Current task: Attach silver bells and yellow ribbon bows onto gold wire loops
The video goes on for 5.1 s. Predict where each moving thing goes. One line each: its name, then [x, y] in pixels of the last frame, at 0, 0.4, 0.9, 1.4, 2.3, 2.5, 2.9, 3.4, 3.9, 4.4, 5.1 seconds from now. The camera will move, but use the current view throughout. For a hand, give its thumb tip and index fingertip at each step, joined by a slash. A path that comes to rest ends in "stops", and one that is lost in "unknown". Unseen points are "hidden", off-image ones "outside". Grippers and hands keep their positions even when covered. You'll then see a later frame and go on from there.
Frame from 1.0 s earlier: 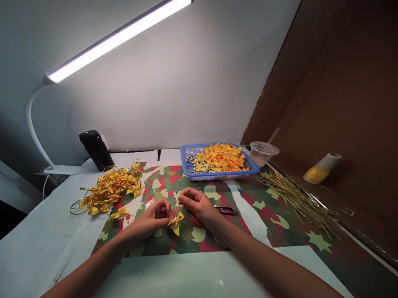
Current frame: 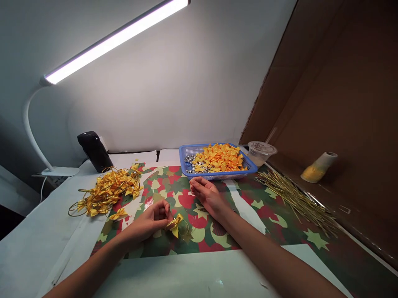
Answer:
yellow ribbon bow with gold loop, bell and thread: [175, 223] [174, 222] [173, 220] [173, 218] [172, 207] [171, 206] [171, 208] [171, 209] [171, 208] [171, 210] [167, 206]
left hand: [178, 221]/[167, 215] [177, 222]/[166, 214] [176, 219]/[165, 212] [175, 218]/[164, 212] [170, 208]/[161, 208] [171, 207]/[160, 206] [171, 208]/[158, 205] [173, 208]/[158, 207] [172, 206]/[157, 206] [175, 208]/[159, 207] [168, 205]/[154, 204]
right hand: [190, 181]/[191, 185] [178, 229]/[176, 213] [180, 211]/[185, 212] [182, 192]/[185, 196] [182, 198]/[182, 201] [183, 195]/[184, 198] [186, 188]/[187, 192] [190, 185]/[192, 188] [186, 191]/[189, 196] [189, 189]/[190, 194] [188, 190]/[188, 193]

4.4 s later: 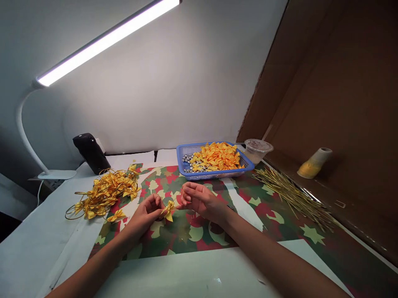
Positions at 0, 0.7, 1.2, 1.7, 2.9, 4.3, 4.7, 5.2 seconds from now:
yellow ribbon bow with gold loop, bell and thread: [168, 210] [165, 207] [167, 214] [167, 215] [171, 221] [176, 233] stops
left hand: [172, 209]/[156, 208] [166, 205]/[152, 205] [169, 214]/[157, 209] [166, 215]/[157, 209] [171, 222]/[163, 214] [176, 234]/[170, 226] [176, 233]/[170, 223] [174, 235]/[180, 232]
right hand: [185, 189]/[186, 194] [185, 190]/[185, 193] [193, 179]/[194, 184] [203, 168]/[205, 171] [201, 172]/[204, 171] [175, 220]/[178, 213] [179, 225]/[186, 229] [191, 215]/[199, 220]

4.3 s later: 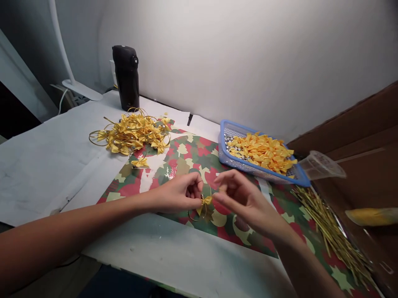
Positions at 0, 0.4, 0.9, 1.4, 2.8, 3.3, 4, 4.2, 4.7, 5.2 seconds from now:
left hand: [203, 204]/[200, 194] [204, 203]/[199, 190] [199, 203]/[208, 204] [197, 208]/[204, 203] [197, 208]/[203, 202] [200, 204]/[201, 197] [204, 198]/[201, 192] [205, 197]/[204, 195] [209, 195]/[204, 191] [211, 196]/[206, 192]
right hand: [216, 192]/[216, 185] [210, 197]/[211, 203] [233, 195]/[235, 203] [269, 173]/[271, 182] [286, 166]/[289, 166] [274, 169]/[284, 167] [212, 194]/[217, 191] [210, 191]/[211, 197] stops

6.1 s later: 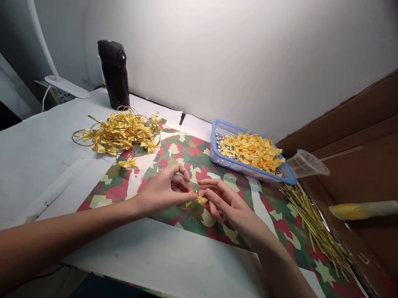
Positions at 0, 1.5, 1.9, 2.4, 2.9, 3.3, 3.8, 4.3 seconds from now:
left hand: [198, 196]/[187, 183] [189, 194]/[192, 201] [193, 195]/[189, 192] [192, 195]/[186, 192] [189, 193]/[184, 189] [187, 195]/[185, 193] [188, 199]/[191, 203] [187, 200]/[187, 203]
right hand: [204, 189]/[197, 186] [207, 201]/[200, 200] [208, 198]/[210, 208] [214, 197]/[214, 197] [237, 191]/[235, 194] [216, 202]/[220, 211] [215, 182]/[212, 190] [208, 205]/[207, 212]

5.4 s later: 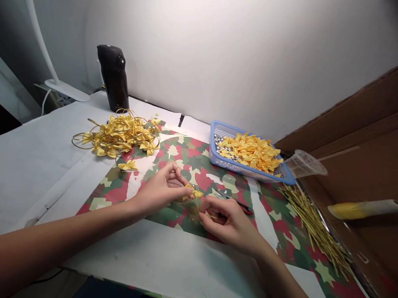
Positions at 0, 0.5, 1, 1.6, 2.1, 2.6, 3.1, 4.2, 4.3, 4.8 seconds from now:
yellow ribbon bow with gold loop, bell and thread: [194, 194] [196, 192] [197, 193] [198, 194] [199, 193] [195, 184] stops
left hand: [194, 189]/[178, 179] [198, 190]/[180, 180] [198, 191]/[181, 183] [198, 192]/[181, 186] [199, 190]/[181, 186] [196, 182]/[178, 181] [194, 181]/[177, 182] [197, 185]/[177, 186] stops
right hand: [202, 216]/[211, 223] [193, 219]/[202, 230] [192, 222]/[200, 231] [184, 225]/[186, 232] [188, 225]/[188, 234] [201, 201]/[198, 211] [196, 196]/[198, 193] [193, 203]/[188, 208] [192, 201]/[189, 209] [191, 207]/[187, 219]

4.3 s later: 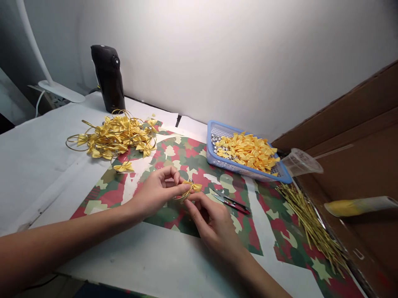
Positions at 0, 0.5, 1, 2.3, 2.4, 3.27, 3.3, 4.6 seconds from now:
yellow ribbon bow with gold loop, bell and thread: [193, 187] [192, 187] [195, 193] [196, 197] stops
left hand: [192, 186]/[174, 185] [192, 187]/[173, 185] [196, 192]/[174, 191] [194, 197]/[174, 187] [194, 197]/[174, 187] [194, 200]/[173, 188] stops
right hand: [189, 202]/[185, 210] [188, 208]/[183, 220] [188, 213]/[181, 220] [203, 189]/[202, 193] [199, 194]/[199, 199] [203, 192]/[205, 199] [204, 192]/[206, 199] [210, 189]/[210, 196]

